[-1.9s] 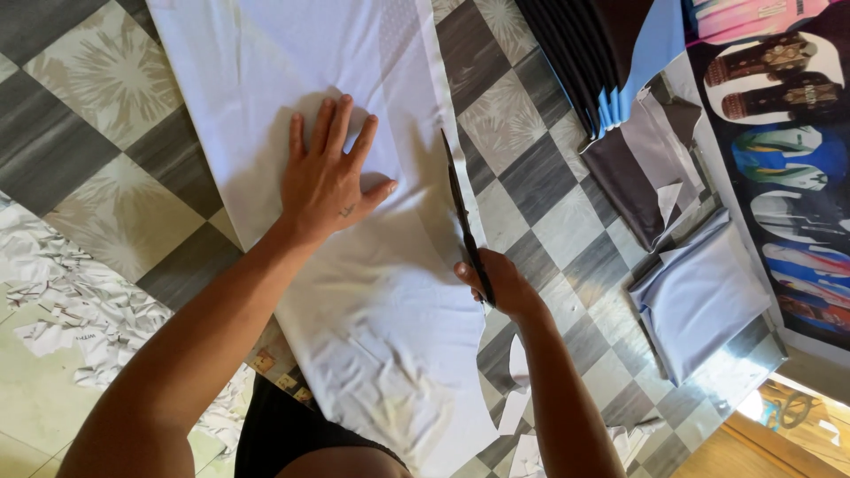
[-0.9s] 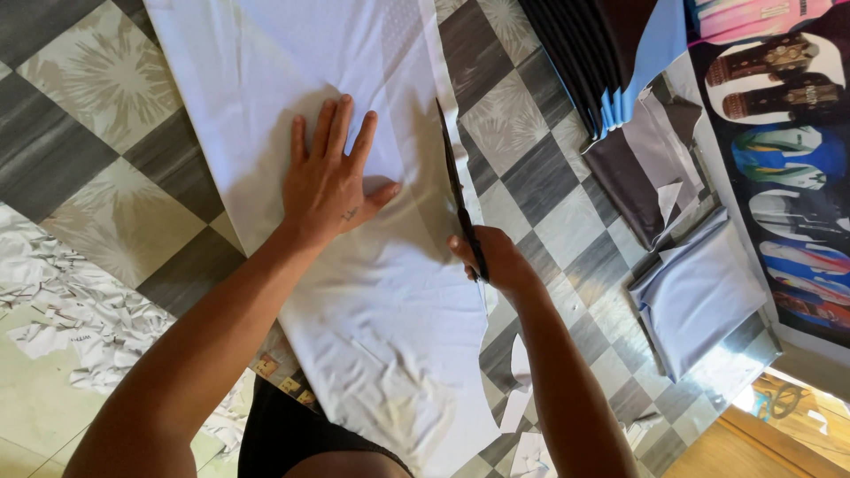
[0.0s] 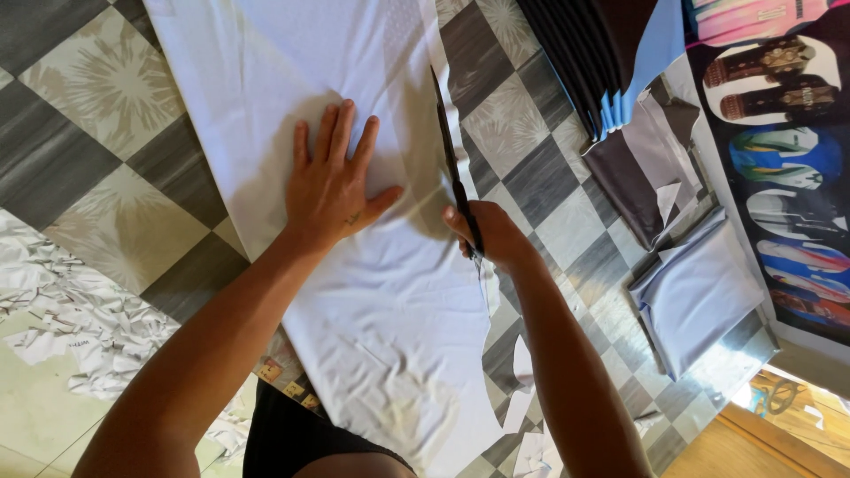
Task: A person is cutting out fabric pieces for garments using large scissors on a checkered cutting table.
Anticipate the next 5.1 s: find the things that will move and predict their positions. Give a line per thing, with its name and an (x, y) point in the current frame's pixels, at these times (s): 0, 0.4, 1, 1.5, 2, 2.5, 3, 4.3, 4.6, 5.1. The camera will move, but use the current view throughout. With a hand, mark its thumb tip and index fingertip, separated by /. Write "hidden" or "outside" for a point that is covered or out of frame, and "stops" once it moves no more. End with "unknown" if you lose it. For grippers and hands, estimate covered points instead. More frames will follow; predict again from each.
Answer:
large black-handled scissors: (458, 189) (458, 176) (450, 149) (446, 132) (443, 119) (441, 100) (442, 89) (476, 103) (466, 98) (478, 87)
left hand: (397, 192)/(375, 117) (397, 193)/(375, 118) (397, 190)/(373, 120) (396, 190)/(373, 119) (397, 189)/(373, 120) (397, 187)/(372, 121) (397, 188)/(371, 122) (400, 191)/(374, 121) (396, 185)/(373, 114) (387, 178)/(367, 112)
right hand: (438, 207)/(459, 235) (437, 194)/(459, 223) (431, 166)/(451, 196) (427, 149)/(446, 178) (425, 133)/(444, 166) (428, 114)/(441, 154) (424, 95)/(442, 138) (462, 114)/(471, 156) (461, 105)/(471, 147) (457, 113)/(470, 154)

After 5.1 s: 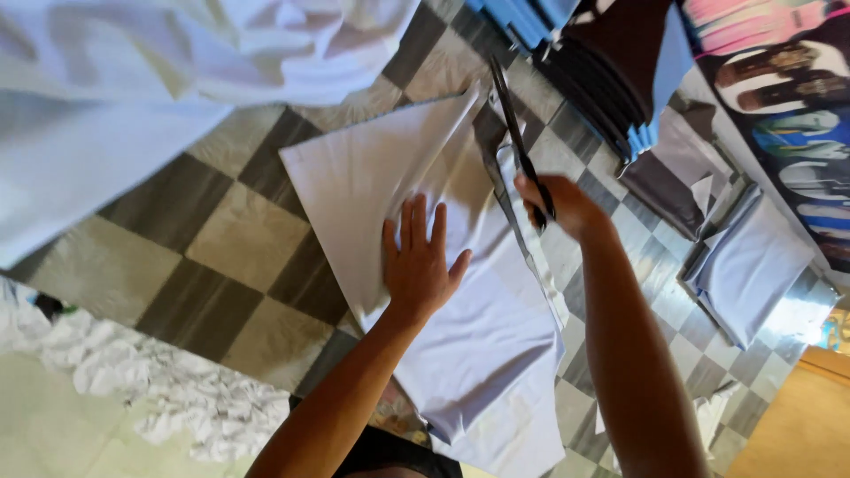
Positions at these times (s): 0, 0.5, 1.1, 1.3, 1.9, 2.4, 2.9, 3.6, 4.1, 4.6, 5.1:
large black-handled scissors: (522, 157) (545, 424) (633, 373) (645, 411) (622, 436) (621, 435) (625, 439) (627, 440) (627, 442) (627, 440) (626, 431)
white shirt panel: (445, 285) (397, 274) (424, 277) (413, 278) (485, 319) (478, 311) (471, 299) (476, 301) (462, 298) (520, 328) (517, 332)
left hand: (463, 250)/(439, 206) (296, 183)/(278, 139) (283, 196)/(268, 189) (250, 194)/(233, 185) (487, 366)/(492, 341) (408, 317)/(402, 303) (455, 392)/(457, 385) (411, 281)/(398, 268) (404, 275)/(394, 265) (585, 425)/(596, 409) (504, 403)/(487, 393)
right hand: (510, 183)/(526, 212) (523, 434)/(522, 456) (599, 387)/(611, 399) (607, 415)/(610, 433) (586, 443)/(593, 456) (584, 442)/(585, 464) (587, 448)/(589, 469) (590, 455)/(592, 477) (592, 456)/(594, 476) (592, 455)/(595, 474) (596, 457)/(606, 456)

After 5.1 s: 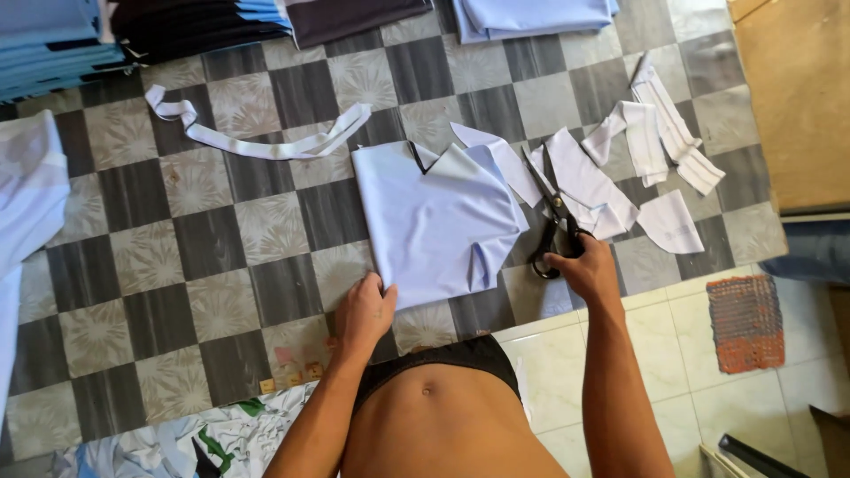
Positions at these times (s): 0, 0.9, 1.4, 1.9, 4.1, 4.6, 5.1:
white shirt panel: (436, 223) (441, 238) (535, 226) outside outside stops
blue printed jersey panel with white back: (20, 212) (20, 212) (20, 212) (20, 212) (20, 212) (8, 295) outside
left hand: (396, 289)/(381, 294) (399, 314)/(401, 312) (461, 165)/(460, 158) outside outside outside outside
right hand: (547, 257)/(571, 247) (501, 288)/(512, 281) (640, 170)/(654, 146) outside unknown

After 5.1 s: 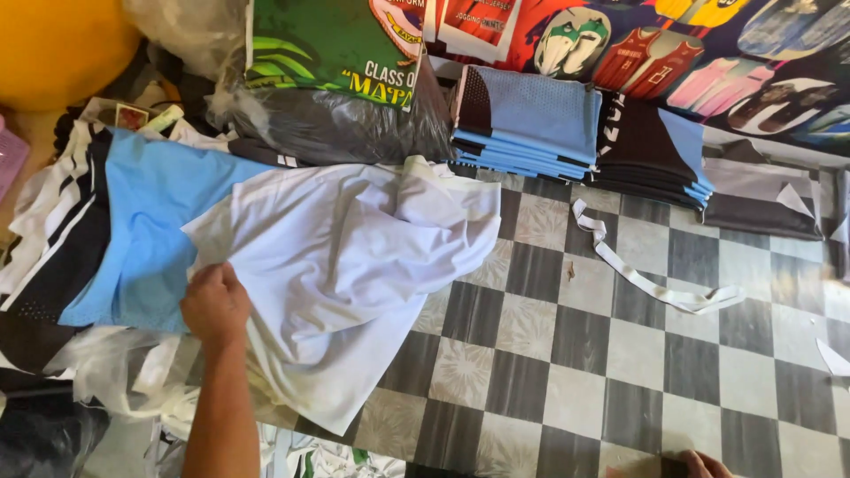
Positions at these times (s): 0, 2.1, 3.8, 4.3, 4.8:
long white fabric strip: (635, 276) (633, 450) hidden hidden hidden
blue printed jersey panel with white back: (332, 279) (286, 357) (600, 177) (583, 250) (575, 297)
left hand: (220, 265)/(227, 281) (305, 263)/(345, 262) unknown
right hand: (678, 475)/(695, 447) outside outside outside outside

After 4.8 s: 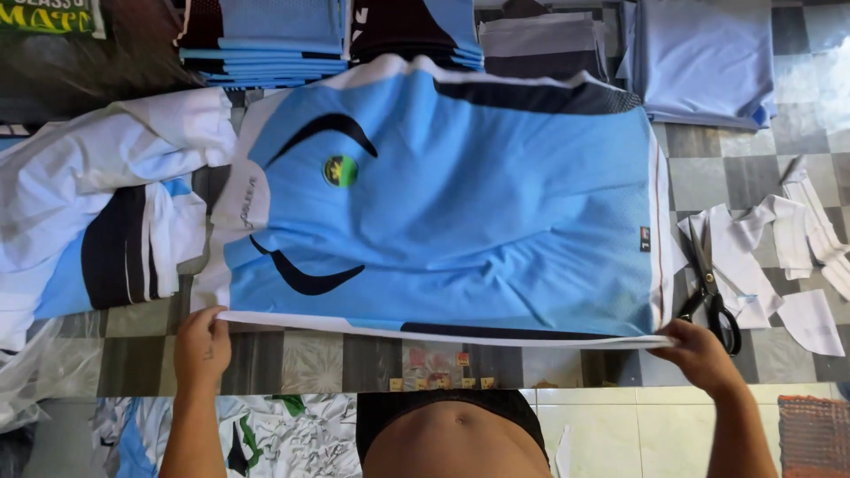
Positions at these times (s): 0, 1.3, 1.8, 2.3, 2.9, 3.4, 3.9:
blue printed jersey panel with white back: (445, 212) (381, 285) (366, 268) (377, 245) (396, 254) (412, 258) (417, 261)
right hand: (648, 346)/(659, 343) (694, 292)/(693, 283) (631, 216)/(643, 212) (629, 263)/(641, 256) (644, 318)/(658, 306) (651, 313)/(664, 303) (667, 292)/(683, 283)

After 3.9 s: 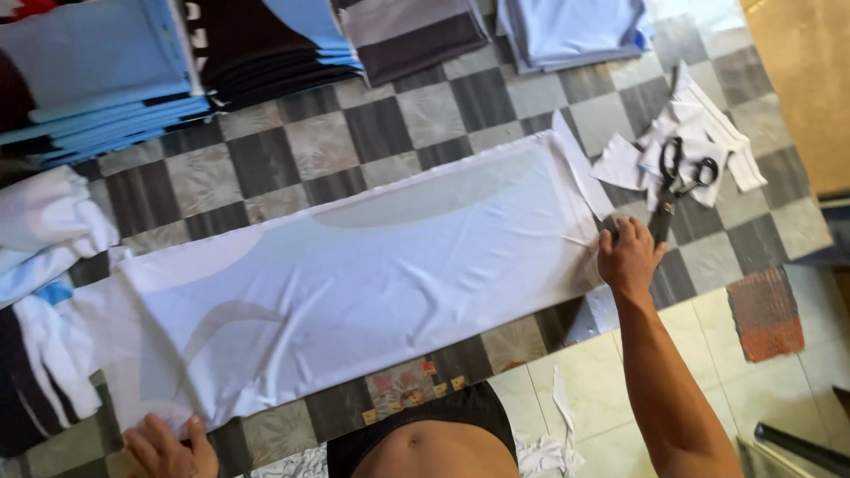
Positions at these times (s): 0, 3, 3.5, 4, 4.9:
blue printed jersey panel with white back: (359, 279) (390, 270) (390, 263) (393, 256) (367, 257)
left hand: (191, 413)/(149, 417) (125, 267)/(122, 268) (130, 263)/(126, 259) (118, 262)/(118, 264) (226, 291)/(188, 267)

